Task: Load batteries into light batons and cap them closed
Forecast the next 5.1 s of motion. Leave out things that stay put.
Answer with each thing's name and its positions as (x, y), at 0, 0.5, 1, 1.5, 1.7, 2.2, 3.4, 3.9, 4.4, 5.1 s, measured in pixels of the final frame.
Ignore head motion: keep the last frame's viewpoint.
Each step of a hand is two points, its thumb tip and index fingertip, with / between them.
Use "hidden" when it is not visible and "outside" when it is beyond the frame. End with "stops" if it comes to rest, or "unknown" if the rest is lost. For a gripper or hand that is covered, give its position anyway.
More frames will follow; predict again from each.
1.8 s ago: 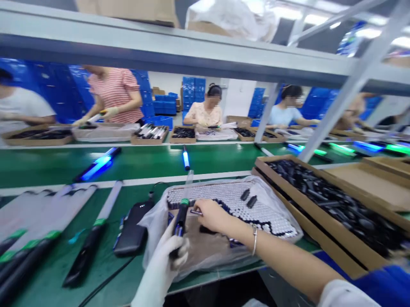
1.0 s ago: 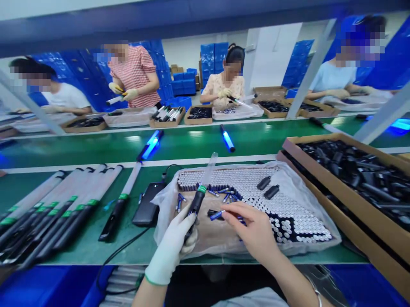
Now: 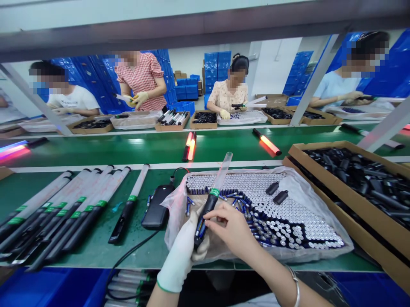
light baton with black handle: (214, 194) (286, 180) (280, 177) (277, 175) (276, 175) (223, 184) (177, 155) (170, 140) (169, 154) (169, 154)
light baton with black handle: (131, 200) (131, 200) (131, 200) (131, 200) (131, 200) (131, 200) (131, 200) (131, 200) (134, 203) (165, 196)
black battery cover: hidden hidden hidden outside (331, 215) (233, 225) hidden hidden hidden hidden
left hand: (196, 208)/(212, 215) (211, 209)/(207, 205) unknown
right hand: (206, 221)/(202, 218) (300, 261)/(286, 248) (405, 189)/(388, 181) (404, 188)/(389, 171) (344, 222)/(323, 195) (240, 226)/(235, 212) unknown

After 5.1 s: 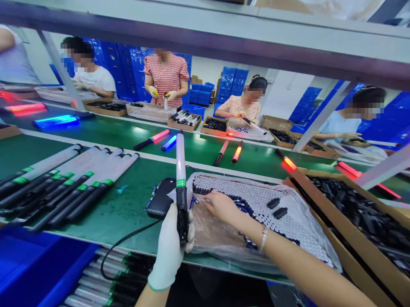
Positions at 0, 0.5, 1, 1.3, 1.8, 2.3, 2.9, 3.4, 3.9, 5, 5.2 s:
light baton with black handle: (181, 186) (189, 188) (211, 187) (213, 186) (208, 186) (215, 192) (214, 193) hidden hidden (219, 187) (218, 187)
black battery cover: (228, 218) (228, 218) (228, 218) (228, 218) (228, 218) (228, 218) (228, 218) hidden hidden (215, 220) (210, 222)
blue battery: (196, 200) (205, 212) (208, 230) hidden hidden hidden hidden hidden hidden hidden hidden
blue battery: hidden hidden hidden hidden (223, 203) (208, 216) hidden hidden hidden hidden hidden
blue battery: hidden hidden hidden hidden hidden hidden (233, 203) (209, 218) (207, 223) hidden hidden
left hand: (178, 204)/(192, 218) (180, 205)/(201, 217) (208, 208)/(204, 197) (216, 214)/(208, 196) (210, 208)/(202, 195) (206, 202)/(210, 203) (210, 224)/(208, 200) unknown
right hand: (207, 206)/(203, 201) (212, 218)/(206, 215) (205, 239)/(208, 230) (224, 210)/(225, 209) (228, 207)/(222, 201) (217, 210)/(207, 215) (236, 210)/(230, 211) (212, 211)/(208, 208) (216, 212)/(212, 205) (218, 220)/(212, 211) (213, 223)/(204, 216)

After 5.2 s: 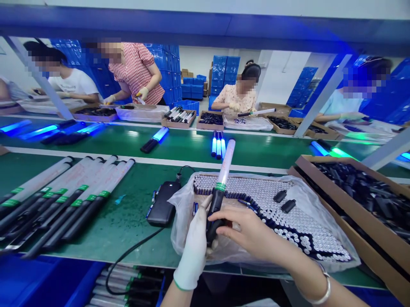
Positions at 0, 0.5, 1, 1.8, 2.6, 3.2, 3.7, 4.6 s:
light baton with black handle: (220, 188) (217, 188) (218, 188) (222, 187) (213, 181) (225, 182) (224, 184) (171, 140)
black battery cover: (215, 227) (212, 219) (209, 225) (215, 214) (245, 245) stops
black battery cover: (280, 196) (280, 196) (280, 196) (280, 196) (280, 196) (272, 202) (227, 218) hidden
left hand: (205, 204)/(209, 198) (215, 210)/(210, 197) (206, 204)/(208, 198) (222, 211)/(212, 195) (215, 203)/(207, 196) (220, 199)/(231, 213) (218, 204)/(221, 202) (174, 152)/(169, 147)
right hand: (218, 229)/(207, 223) (217, 225)/(223, 189) (238, 219)/(230, 209) (227, 211)/(226, 202) (256, 195)/(249, 186) (278, 197)/(278, 193) (230, 218)/(226, 209) unknown

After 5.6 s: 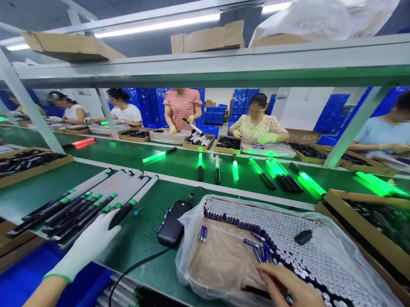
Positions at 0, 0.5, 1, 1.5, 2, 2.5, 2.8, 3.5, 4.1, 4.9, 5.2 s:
light baton with black handle: (131, 204) (138, 209) (161, 198) (209, 207) (211, 208) (228, 209) (227, 208) (230, 211) (234, 212) (230, 208) (228, 210)
blue battery: hidden hidden (248, 237) (214, 253) (217, 258) hidden hidden hidden hidden hidden hidden
blue battery: hidden hidden hidden hidden hidden (260, 254) (253, 253) (234, 249) (231, 249) (227, 250) hidden
left hand: (120, 220)/(120, 208) (127, 222)/(127, 216) (163, 222)/(162, 208) (207, 239)/(209, 226) (216, 242)/(210, 221) (228, 246)/(217, 221) (230, 242)/(218, 223) (227, 241)/(218, 225) (227, 238)/(226, 225) (223, 234)/(222, 222) (226, 239)/(219, 220)

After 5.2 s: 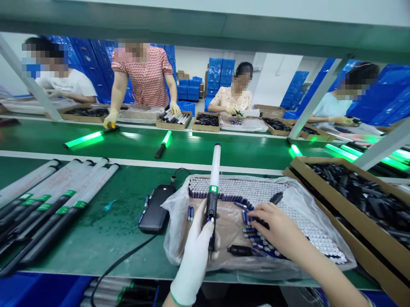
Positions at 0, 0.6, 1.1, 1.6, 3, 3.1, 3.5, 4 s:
black battery cover: (240, 251) (240, 251) (240, 251) (240, 251) (241, 242) (244, 239) (242, 230) (232, 224)
blue battery: (247, 218) (233, 221) (217, 224) hidden hidden hidden hidden hidden
left hand: (214, 219)/(205, 201) (216, 214)/(209, 203) (209, 213)/(210, 209) (218, 220)/(209, 204) (216, 216)/(214, 206) (216, 216)/(214, 210) (216, 215)/(214, 207) (217, 219)/(212, 204)
right hand: (252, 219)/(247, 218) (238, 214)/(236, 215) (226, 222)/(217, 219) (239, 216)/(234, 214) (241, 246)/(223, 237) (242, 245)/(227, 230) (240, 220)/(231, 211) (234, 218)/(230, 209)

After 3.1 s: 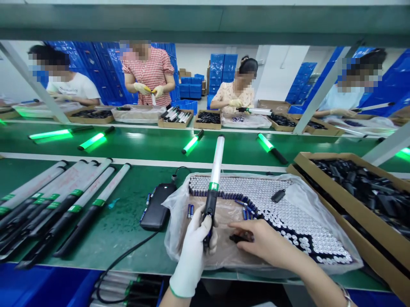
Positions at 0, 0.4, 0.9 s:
black battery cover: (242, 237) (239, 229) (226, 223)
right hand: (242, 242)/(227, 228) (239, 218)/(230, 209) (231, 216)/(228, 208)

